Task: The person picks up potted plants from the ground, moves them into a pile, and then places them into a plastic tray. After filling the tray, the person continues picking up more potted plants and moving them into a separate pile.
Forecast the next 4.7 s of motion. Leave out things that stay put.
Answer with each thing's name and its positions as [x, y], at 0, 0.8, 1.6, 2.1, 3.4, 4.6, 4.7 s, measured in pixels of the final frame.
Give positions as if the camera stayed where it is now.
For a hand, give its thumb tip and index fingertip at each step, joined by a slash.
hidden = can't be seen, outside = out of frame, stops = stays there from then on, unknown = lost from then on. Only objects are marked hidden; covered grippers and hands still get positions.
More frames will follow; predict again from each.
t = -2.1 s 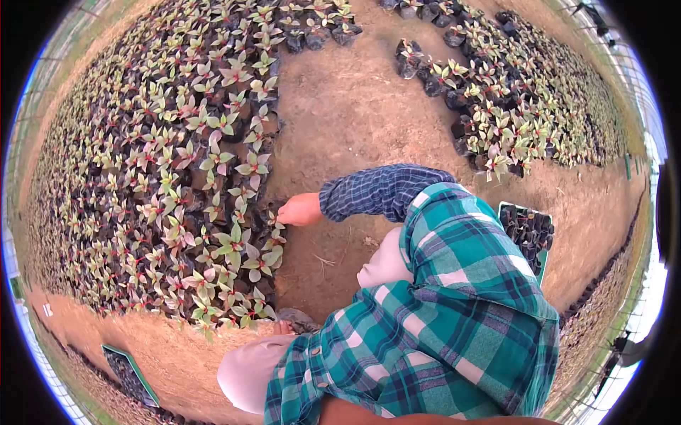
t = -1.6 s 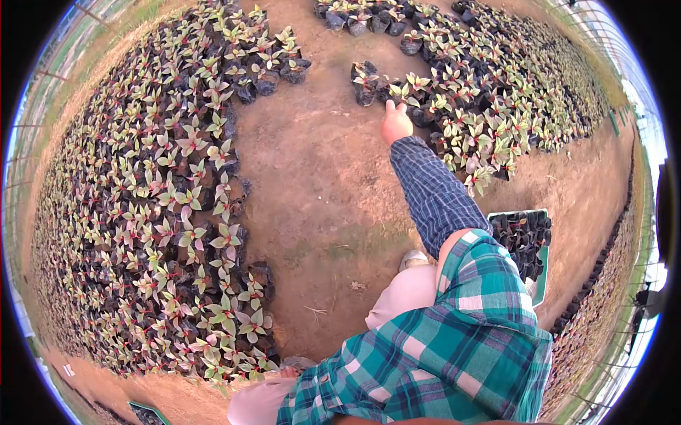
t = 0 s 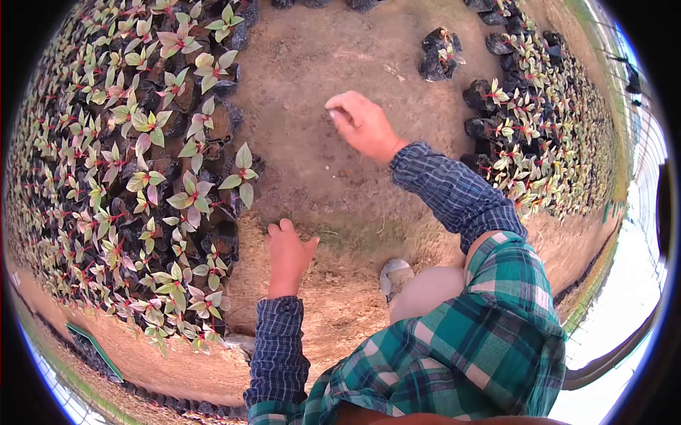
small seedling in black bag pot: [439, 55] [399, 47] [296, 33] [287, 47] [295, 52] [275, 45] [275, 45]
red-stemmed seedling in black bag pot: [482, 96] [482, 96] [482, 96] [482, 96] [482, 96] [474, 93] [439, 82]
right hand: [336, 114]/[332, 104] [409, 35]/[416, 39] [307, 32]/[315, 39] [300, 42]/[298, 54] [311, 52]/[311, 60] [463, 101]/[469, 100] [437, 96]/[443, 92]

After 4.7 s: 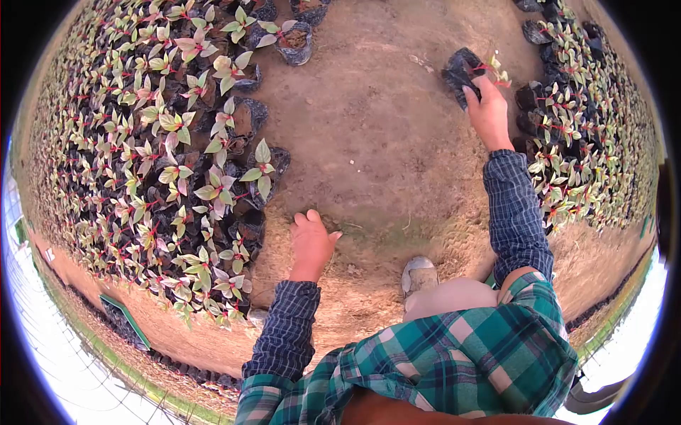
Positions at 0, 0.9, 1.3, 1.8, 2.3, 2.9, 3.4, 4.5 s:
red-stemmed seedling in black bag pot: [467, 73] [286, 104] stops
pair of small seedlings in black bag pots: [531, 98] [537, 98] [461, 33] [362, 10] [362, 10] [362, 10] [362, 10] hidden
pair of slender seedlings in black bag pots: hidden hidden hidden [550, 110] [540, 103] [357, 58] stops
black bag pot without a plant: hidden hidden hidden hidden hidden [492, 24] [482, 37] [534, 314]
left hand: [336, 235]/[313, 220] [337, 237]/[313, 219] [336, 237]/[312, 220] [335, 237]/[314, 219] [335, 237]/[314, 220] [335, 237]/[312, 219] [333, 236]/[311, 217] [326, 226]/[305, 205]
right hand: [465, 89]/[473, 85] [520, 106]/[536, 106] [459, 47]/[463, 39] [474, 51]/[480, 42] [532, 103]/[539, 104] [396, 68]/[390, 56] [458, 42]/[464, 46] [525, 305]/[526, 309]

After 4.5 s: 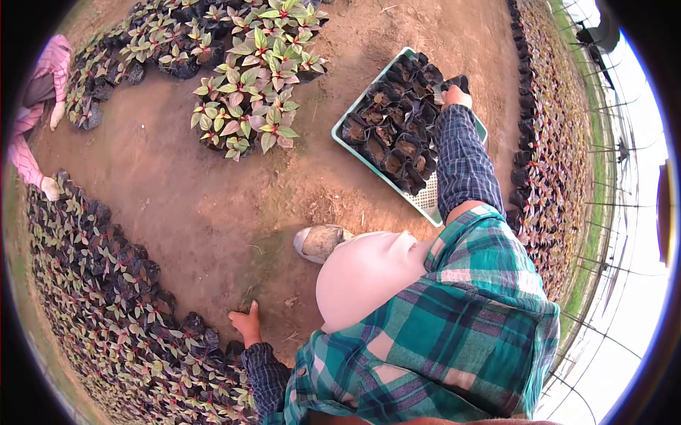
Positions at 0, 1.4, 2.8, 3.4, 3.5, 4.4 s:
green seedling pair in black bag pots: hidden [178, 177] [182, 219] [190, 351] [207, 349] [223, 335]
small-leaved seedlings in black bag pots: hidden hidden hidden hidden [166, 217] [195, 131]
left hand: [256, 303]/[236, 311] [287, 344]/[302, 345] [296, 331]/[311, 341] [302, 330]/[304, 349] stops
right hand: [443, 95]/[450, 95] [179, 284]/[175, 288] [208, 200]/[210, 192] [200, 336]/[196, 339] [217, 332]/[215, 335] [213, 127]/[213, 118]

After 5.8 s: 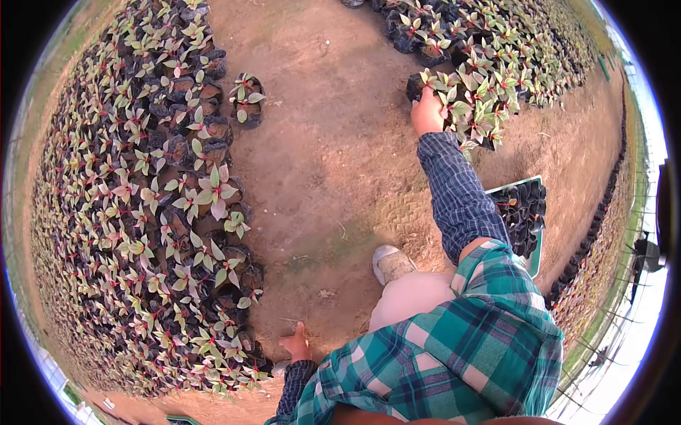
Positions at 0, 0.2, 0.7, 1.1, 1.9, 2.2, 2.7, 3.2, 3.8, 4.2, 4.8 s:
leafy seedling pair in black bag pots: [424, 87] [410, 92] [254, 155] [254, 146] stops
red-stemmed seedling pair in black bag pots: hidden hidden [446, 138] [446, 138] [308, 198] [268, 215] stops
purple-green seedlings in black bag pots: hidden hidden hidden hidden hidden [464, 131] [465, 117] [411, 119] [269, 337] [259, 323] [259, 323]
left hand: [300, 324]/[285, 336] [301, 323]/[286, 335] [301, 322]/[284, 333] [295, 321]/[285, 332] [298, 323]/[283, 335] [299, 322]/[285, 331] [299, 322]/[286, 332] [302, 321]/[284, 337] [319, 324]/[304, 331] [320, 305]/[298, 320] [322, 309]/[293, 324]
right hand: [417, 104]/[426, 91] [404, 106]/[406, 96] [285, 156]/[271, 157] [374, 164]/[372, 153] [329, 212]/[322, 204] [302, 213]/[294, 210] [453, 125]/[460, 107] [412, 123]/[417, 118] [285, 328]/[277, 329] [297, 220]/[283, 221] [334, 127]/[327, 107]

